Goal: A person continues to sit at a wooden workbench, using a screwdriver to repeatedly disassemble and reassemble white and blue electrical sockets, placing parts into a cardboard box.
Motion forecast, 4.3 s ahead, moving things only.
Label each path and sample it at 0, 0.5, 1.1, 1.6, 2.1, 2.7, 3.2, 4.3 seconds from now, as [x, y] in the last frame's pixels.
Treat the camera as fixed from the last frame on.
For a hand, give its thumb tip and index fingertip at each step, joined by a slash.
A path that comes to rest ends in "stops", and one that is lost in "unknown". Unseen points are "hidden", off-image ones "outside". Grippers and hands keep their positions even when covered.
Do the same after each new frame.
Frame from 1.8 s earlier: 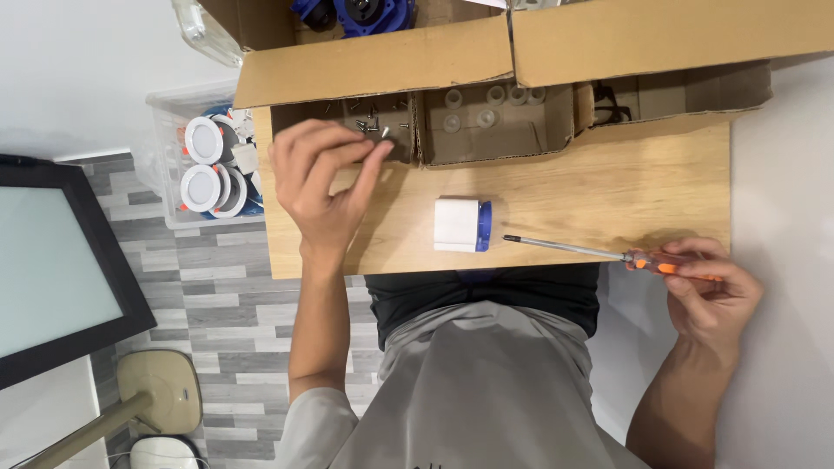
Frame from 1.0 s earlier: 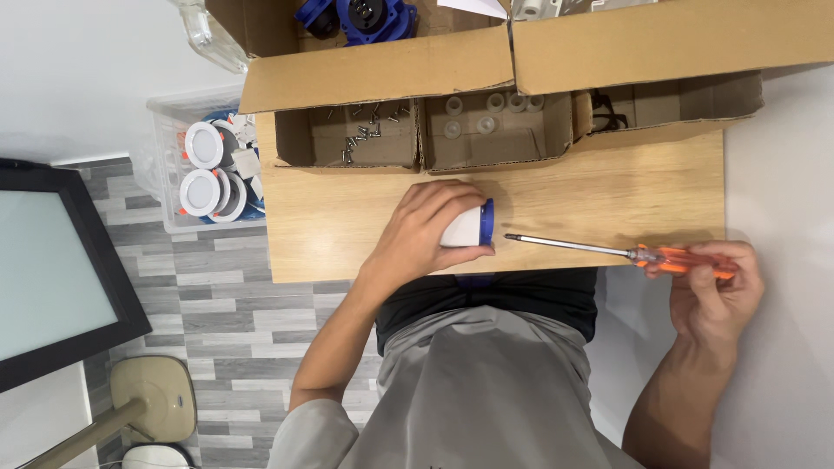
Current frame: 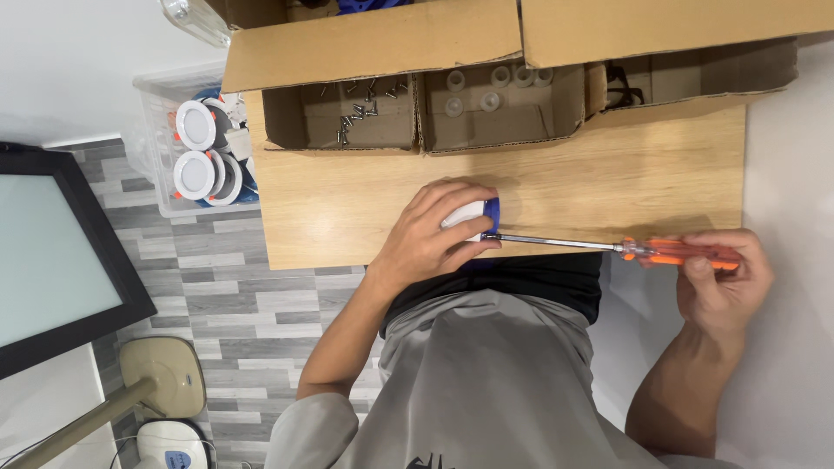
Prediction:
left hand: [500, 245]/[486, 223] [498, 242]/[497, 224] [495, 240]/[498, 223] [495, 240]/[500, 223] [491, 237]/[502, 223] [491, 238]/[504, 223] [482, 239]/[497, 226] [477, 237]/[497, 223]
right hand: [691, 258]/[692, 241] [662, 264]/[664, 246] [664, 251]/[642, 248] [661, 289]/[658, 231] [651, 269]/[668, 252] [648, 274]/[677, 248] [657, 268]/[669, 256] [663, 232]/[646, 233]

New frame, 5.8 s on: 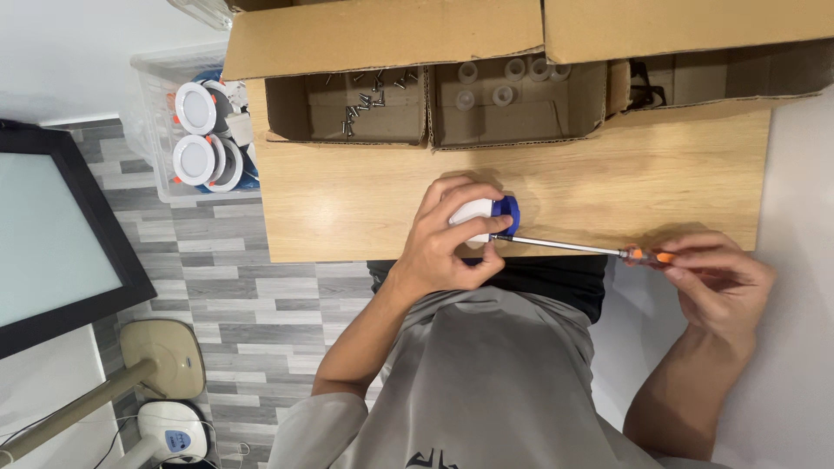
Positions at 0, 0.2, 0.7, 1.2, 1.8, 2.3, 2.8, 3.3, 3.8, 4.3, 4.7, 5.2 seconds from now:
orange-handled screwdriver: [614, 253] [617, 252] [639, 251] [665, 239] [666, 240] [654, 249] [651, 245] [638, 248] [628, 247] [621, 247] [616, 255] [604, 252]
blue socket insert with lid: [506, 215] [506, 216] [512, 217] [508, 226] [508, 226] [509, 220] [503, 211] [502, 211] [502, 210] [504, 212] [502, 216] [493, 231]
small metal screw: [493, 236] [493, 236] [511, 235] [430, 166] hidden hidden hidden hidden hidden hidden hidden hidden
left hand: [489, 235]/[509, 224] [489, 236]/[509, 223] [506, 231]/[509, 229] [426, 176]/[422, 171] [482, 233]/[468, 192] [512, 244]/[500, 194] [503, 230]/[495, 215] [494, 231]/[500, 220] [484, 229]/[501, 223] [488, 228]/[506, 222] [483, 236]/[503, 226] [483, 248]/[493, 240]
right hand: [664, 270]/[676, 261] [666, 276]/[683, 279] [684, 280]/[711, 287] [729, 269]/[754, 258] [752, 264]/[762, 245] [750, 274]/[748, 251] [749, 264]/[747, 248] [735, 267]/[733, 249] [719, 259]/[720, 245] [689, 260]/[702, 248] [678, 290]/[696, 276] [661, 272]/[672, 258]

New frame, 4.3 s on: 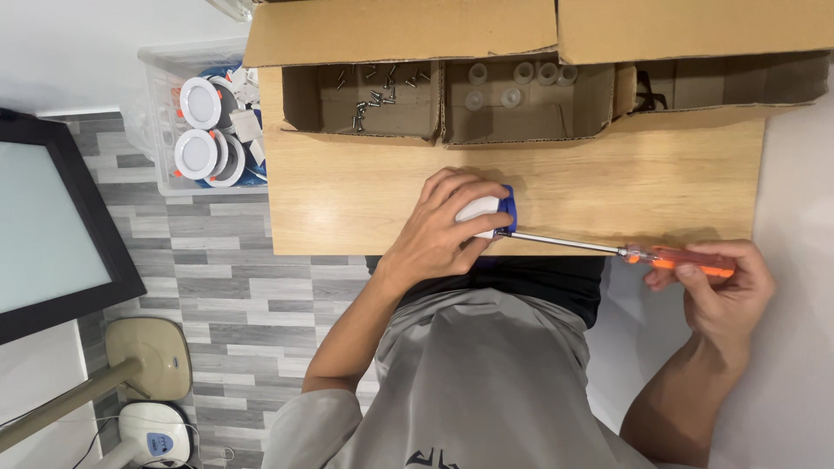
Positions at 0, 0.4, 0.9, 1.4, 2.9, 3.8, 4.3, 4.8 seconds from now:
orange-handled screwdriver: [616, 250] [612, 257] [600, 254] [600, 264] stops
white socket housing: [477, 214] [475, 216] [466, 227] [466, 229] [469, 235] [467, 229] stops
blue socket insert with lid: [507, 210] [505, 213] [496, 226] [494, 231] [499, 235] [498, 226] stops
left hand: [491, 226]/[508, 220] [486, 233]/[505, 223] [485, 245]/[496, 237] stops
right hand: [682, 264]/[694, 252] [671, 292]/[689, 278] [655, 274]/[666, 261] [659, 269]/[650, 276] [643, 270]/[654, 257] [642, 295]/[661, 257] [647, 283]/[668, 266] [636, 286]/[656, 284]

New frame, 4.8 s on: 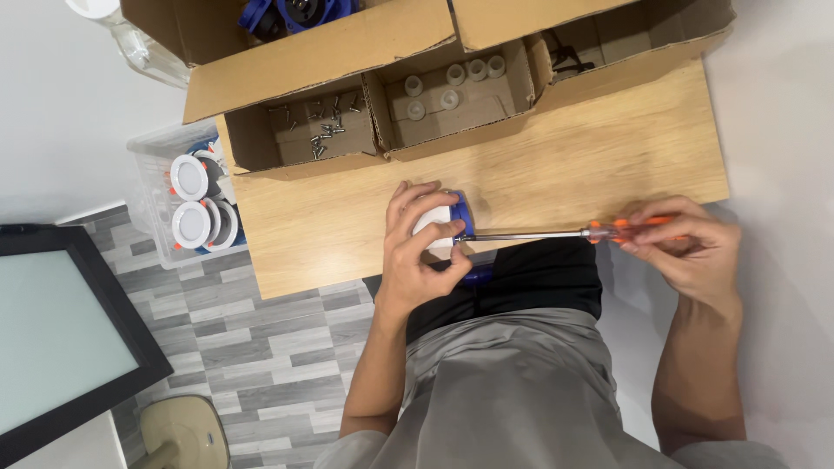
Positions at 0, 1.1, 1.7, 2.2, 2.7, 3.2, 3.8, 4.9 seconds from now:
orange-handled screwdriver: [582, 233] [593, 237] [591, 218] [598, 201] [566, 194] [537, 195] [537, 216] hidden
white socket housing: [434, 225] [433, 227] [430, 231] [428, 234] [441, 218] [446, 229] [450, 240] [443, 223]
blue socket insert with lid: [461, 216] [459, 219] [459, 226] [460, 229] [461, 217] [445, 220] [453, 235] hidden
left hand: [456, 243]/[461, 234] [469, 239]/[469, 239] [443, 222]/[443, 214] [332, 131]/[309, 145] [476, 250]/[466, 181] [478, 250]/[455, 185] [486, 258]/[476, 202] unknown
right hand: [622, 249]/[640, 243] [644, 246]/[655, 238] [640, 226]/[650, 221] [639, 210]/[648, 205] [613, 196]/[621, 169] [585, 199]/[584, 182] [554, 192]/[557, 172] [814, 36]/[819, 46]

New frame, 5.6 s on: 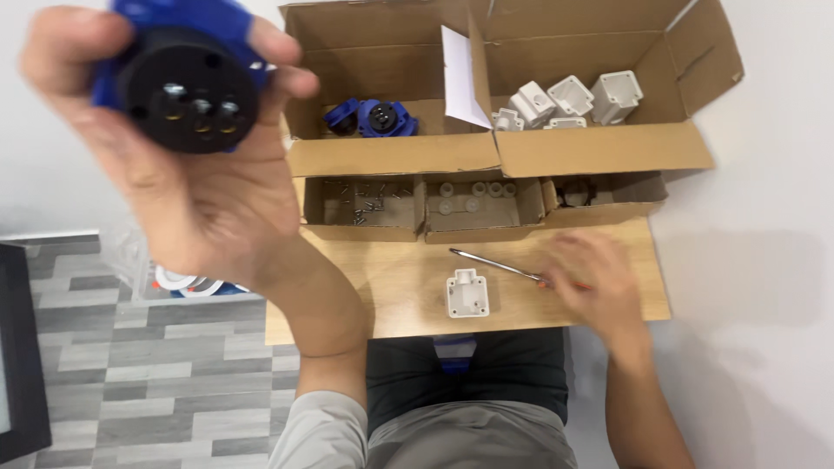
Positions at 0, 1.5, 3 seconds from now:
orange-handled screwdriver: [525, 274] [532, 149] [519, 132]
blue socket insert with lid: [182, 76] [403, 121] [397, 101]
left hand: [114, 131]/[53, 20] [383, 83]/[443, 106] [388, 51]/[430, 94]
right hand: [548, 260]/[551, 244] [581, 129]/[535, 151] [553, 128]/[503, 137]

